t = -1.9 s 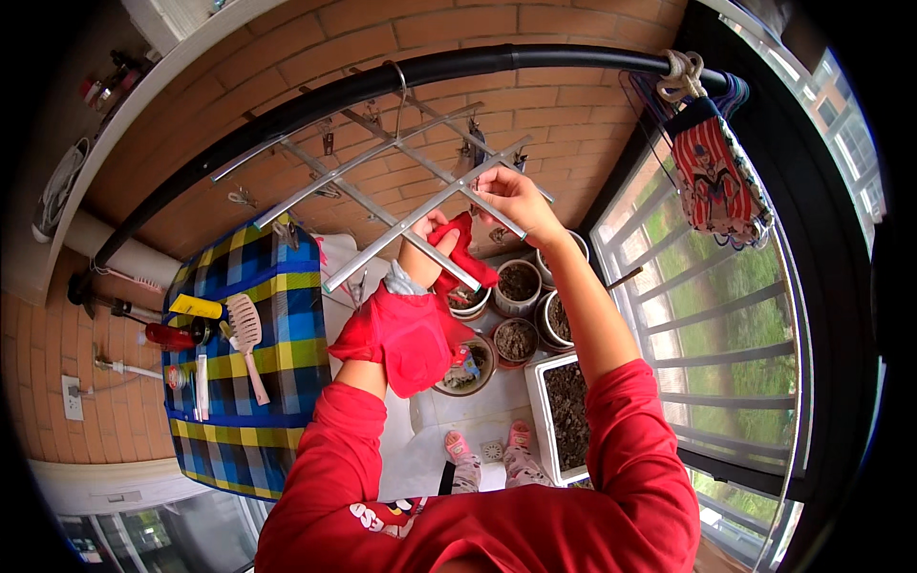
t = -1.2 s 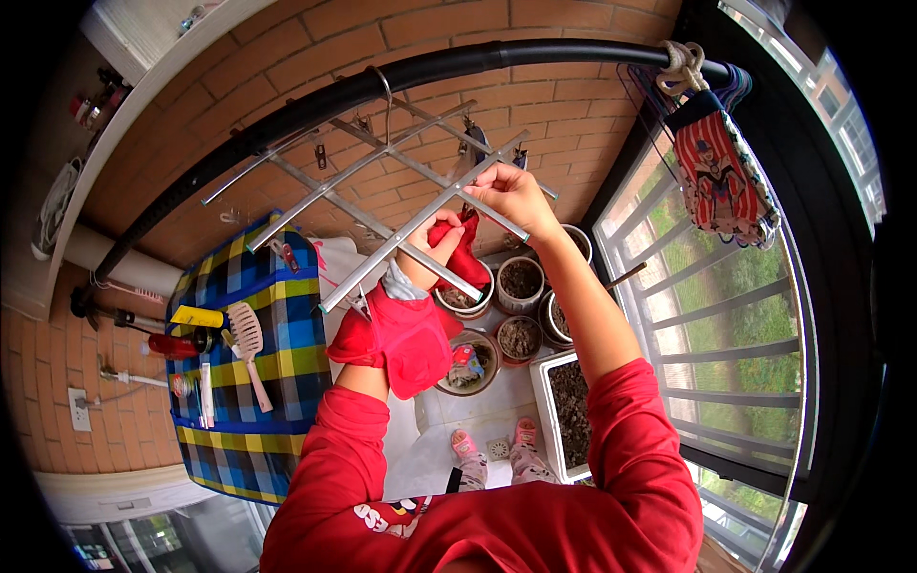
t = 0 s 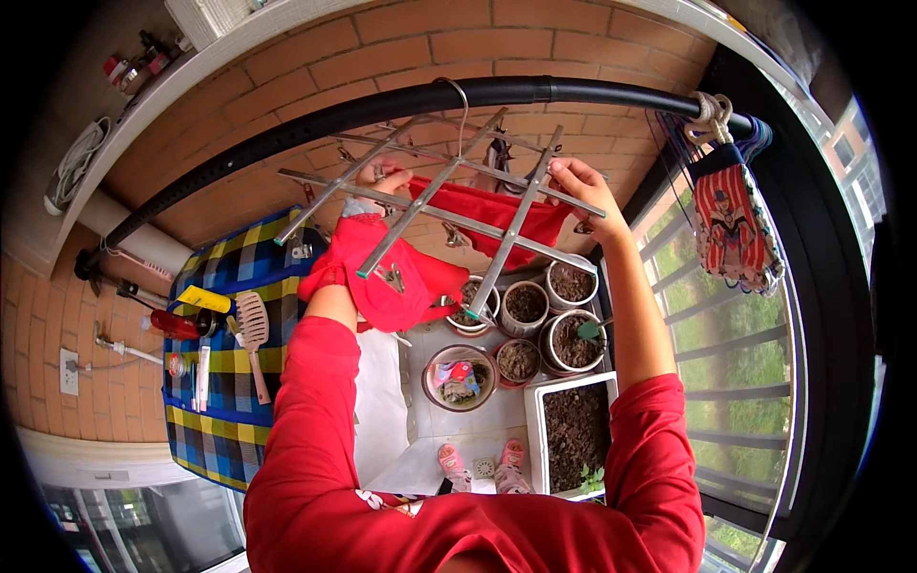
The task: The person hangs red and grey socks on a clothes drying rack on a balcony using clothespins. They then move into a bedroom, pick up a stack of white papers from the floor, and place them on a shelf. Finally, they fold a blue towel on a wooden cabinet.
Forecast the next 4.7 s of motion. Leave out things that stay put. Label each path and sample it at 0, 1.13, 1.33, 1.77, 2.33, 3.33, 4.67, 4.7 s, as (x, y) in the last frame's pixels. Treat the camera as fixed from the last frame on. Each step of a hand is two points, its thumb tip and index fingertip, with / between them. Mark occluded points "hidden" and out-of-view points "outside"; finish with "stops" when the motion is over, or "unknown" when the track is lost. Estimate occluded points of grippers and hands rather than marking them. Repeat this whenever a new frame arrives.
metal clip hanger rack: (451, 186) (492, 182) (487, 182) (480, 186) (465, 196) (449, 212) stops
red underpants: (490, 219) (504, 232) (499, 241) (453, 223) (444, 269) (451, 225) stops
red bra: (384, 279) (375, 354) (363, 370) (358, 381) (358, 385) (391, 431) (604, 495) (607, 496)
grey sock: (361, 208) (362, 298) (364, 312) (354, 325) (355, 325) (396, 349) (452, 503) (460, 504)
grey sock: (367, 209) (369, 301) (372, 314) (360, 327) (362, 326) (405, 351) (465, 516) (474, 518)
left hand: (402, 165)/(396, 156) (384, 234)/(391, 229) (378, 246)/(385, 237) (379, 266)/(363, 246) (376, 263)/(361, 248) (428, 301)/(423, 297) (520, 444)/(545, 449) (525, 446)/(551, 453)
right hand: (555, 164)/(546, 169) (402, 263)/(405, 248) (371, 241)/(387, 226) (390, 229)/(381, 225) (384, 236)/(376, 226) (428, 487)/(438, 452) (552, 477)/(545, 462) (549, 484)/(544, 469)

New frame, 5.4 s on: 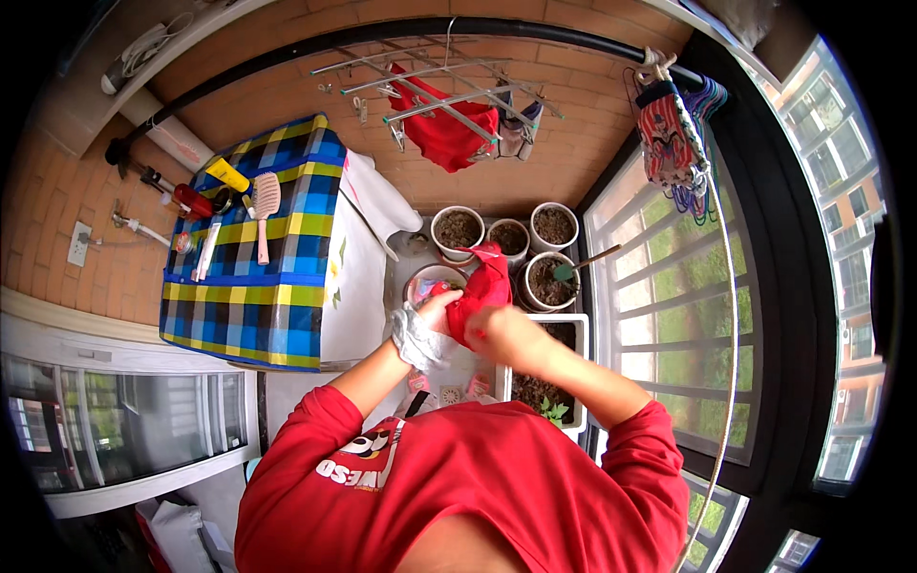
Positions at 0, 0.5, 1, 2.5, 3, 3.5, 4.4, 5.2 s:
metal clip hanger rack: (440, 86) (440, 86) (438, 86) (455, 78) (455, 75) (456, 76) (438, 69) (431, 91)
red bra: (480, 294) (457, 281) (452, 266) (465, 214) (462, 212) (462, 207) (513, 219) (439, 171)
grey sock: (413, 332) (395, 283) (388, 254) (392, 193) (393, 190) (386, 184) (406, 237) (329, 141)
grey sock: (423, 345) (402, 296) (392, 266) (394, 205) (394, 203) (386, 196) (419, 252) (346, 157)
left hand: (460, 291)/(481, 295) (453, 249)/(458, 243) (459, 239)/(469, 232) (462, 176)/(476, 177) (461, 179)/(477, 181) (448, 168)/(465, 166) (466, 224)/(476, 207) (344, 82)/(330, 77)
right hand: (479, 332)/(479, 322) (485, 170)/(505, 146) (497, 168)/(496, 162) (513, 158)/(512, 155) (514, 151)/(513, 149) (511, 154)/(510, 152) (534, 142)/(524, 128) (503, 164)/(501, 159)

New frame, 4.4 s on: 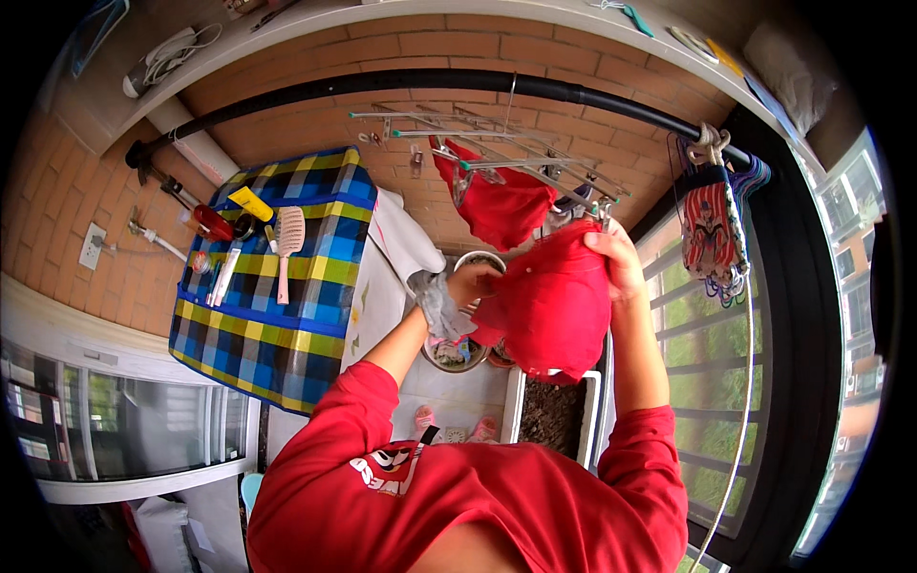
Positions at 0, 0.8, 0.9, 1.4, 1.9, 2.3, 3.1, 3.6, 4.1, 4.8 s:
metal clip hanger rack: (494, 146) (476, 152) (479, 147) (483, 148) (484, 150) (507, 167) (489, 147) stops
red bra: (547, 304) (476, 240) (477, 236) (479, 232) (482, 227) (491, 250) (492, 223) (470, 240) (460, 236) (463, 224)
grey sock: (434, 299) (361, 185) (363, 181) (364, 160) (369, 154) (363, 220) (383, 264) (384, 261) (385, 253) (376, 251)
grey sock: (446, 317) (377, 205) (376, 204) (375, 186) (378, 180) (370, 239) (396, 280) (394, 275) (392, 268) (383, 267)
left hand: (496, 293)/(508, 275) (382, 123)/(367, 114) (382, 119)/(377, 113) (392, 106)/(392, 104) (397, 100)/(401, 104) (406, 163)/(412, 172) (421, 203)/(426, 206) (426, 206)/(432, 206) (431, 226)/(430, 197) (421, 207)/(416, 193)
right hand: (585, 239)/(576, 221) (546, 248)/(544, 242) (542, 246)/(541, 239) (525, 243)/(537, 249) (534, 240)/(547, 249) (569, 238)/(572, 235) (438, 230)/(436, 224) (428, 205)/(426, 180) (431, 196)/(436, 177) (445, 196)/(445, 188)

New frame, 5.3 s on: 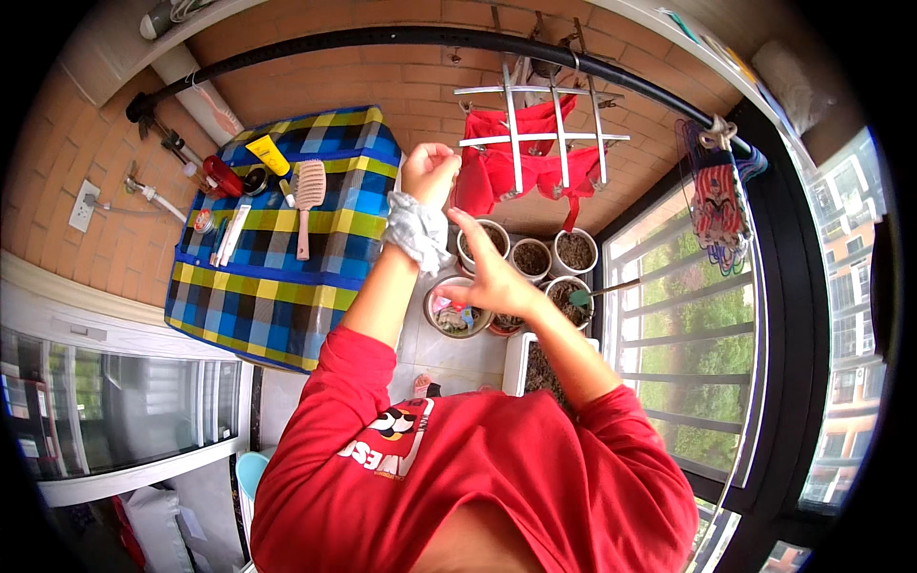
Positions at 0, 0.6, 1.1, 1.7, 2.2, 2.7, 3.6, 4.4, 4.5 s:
grey sock: (415, 226) (516, 319) (518, 329) (497, 345) (490, 318) (549, 316) (539, 374) (517, 294) (522, 301)
grey sock: (424, 242) (497, 332) (524, 349) (547, 338) (536, 351) (542, 353) (546, 388) (596, 341) (560, 348)
left hand: (456, 157)/(448, 152) (485, 401)/(492, 394) (512, 333)/(517, 309) (477, 305)/(496, 306) (488, 296)/(502, 287) (556, 275)/(566, 254) (521, 367)/(538, 352) (513, 240)/(511, 219) (520, 257)/(510, 238)
right hand: (448, 284)/(455, 216) (517, 312)/(514, 293) (551, 351)/(533, 301) (558, 300)/(544, 299) (553, 326)/(537, 318) (549, 325)/(565, 284) (532, 317)/(504, 339) (560, 293)/(559, 276) (560, 280)/(555, 270)

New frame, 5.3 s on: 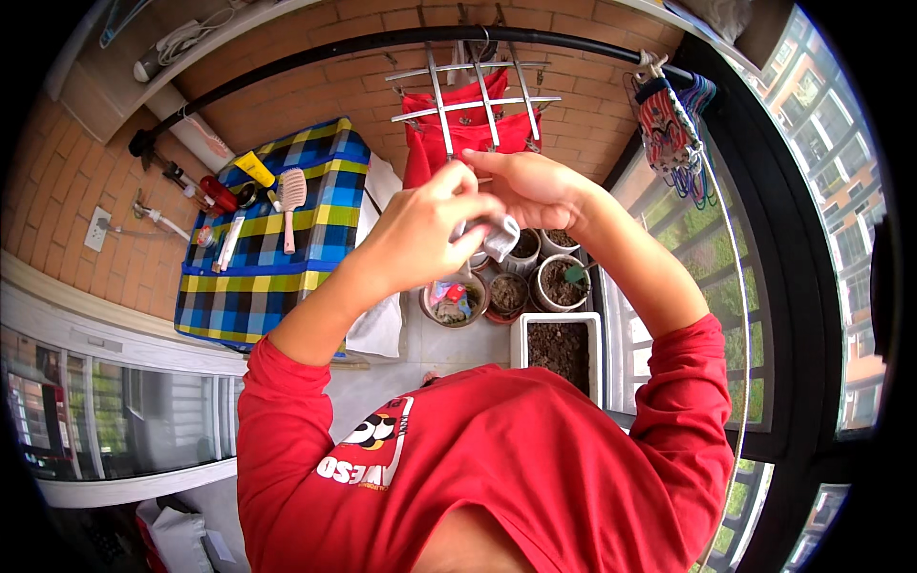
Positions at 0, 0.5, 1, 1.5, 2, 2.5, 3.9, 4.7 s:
grey sock: (494, 236) (430, 219) (459, 208) (487, 265) (523, 302) (490, 190) (554, 242) (636, 297)
grey sock: (502, 241) (459, 199) (510, 256) (499, 260) (544, 296) (510, 244) (566, 239) (664, 285)
left hand: (476, 230)/(490, 210) (447, 173)/(448, 157) (439, 174)/(436, 157) (483, 241)/(477, 220) (429, 259)/(430, 254) (486, 273)/(481, 235) (529, 292)/(523, 282) (588, 304)/(593, 301)
right hand: (468, 157)/(449, 188) (490, 171)/(485, 152) (501, 203)/(491, 186) (515, 249)/(511, 229) (532, 273)/(528, 268) (509, 216)/(504, 211) (576, 204)/(567, 194) (724, 248)/(718, 248)

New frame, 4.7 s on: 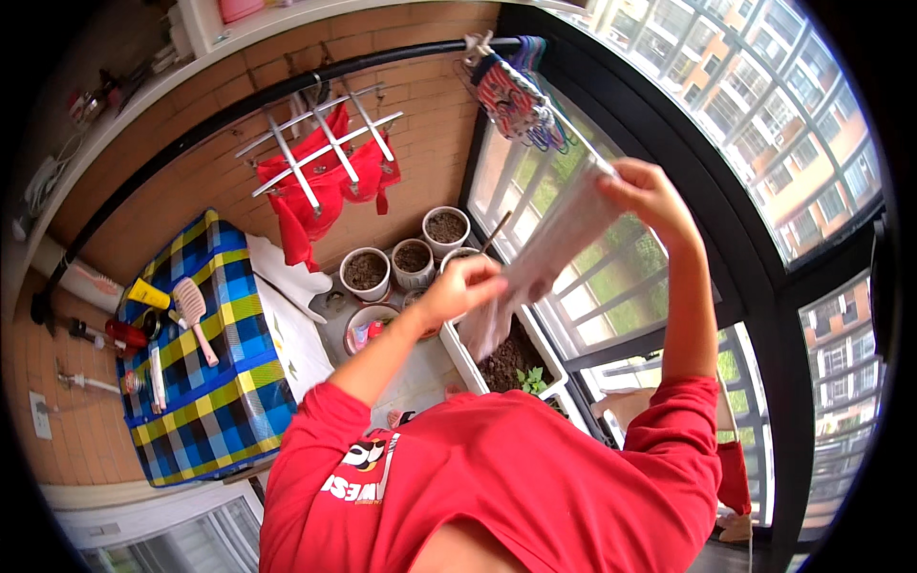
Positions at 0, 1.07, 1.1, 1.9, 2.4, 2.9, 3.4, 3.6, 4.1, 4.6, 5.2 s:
grey sock: (542, 258) (534, 154) (535, 153) (565, 152) stops
grey sock: (562, 236) (570, 123) (573, 122) (574, 217) (596, 207) (592, 207) (587, 218) stops
left hand: (503, 285)/(505, 281) (536, 132)/(535, 129) (535, 129)/(534, 126) (592, 188)/(598, 196) (596, 186)/(594, 191) (578, 219)/(578, 218) (559, 228)/(568, 229) (554, 231)/(556, 235) (540, 226)/(549, 231) stops
right hand: (601, 181)/(596, 183) (595, 90)/(591, 85) (598, 88)/(593, 84) (621, 216)/(619, 198) (637, 204)/(640, 198) (631, 194)/(630, 188) (569, 252)/(565, 255) (568, 256)/(562, 254) (586, 262)/(579, 250) stops

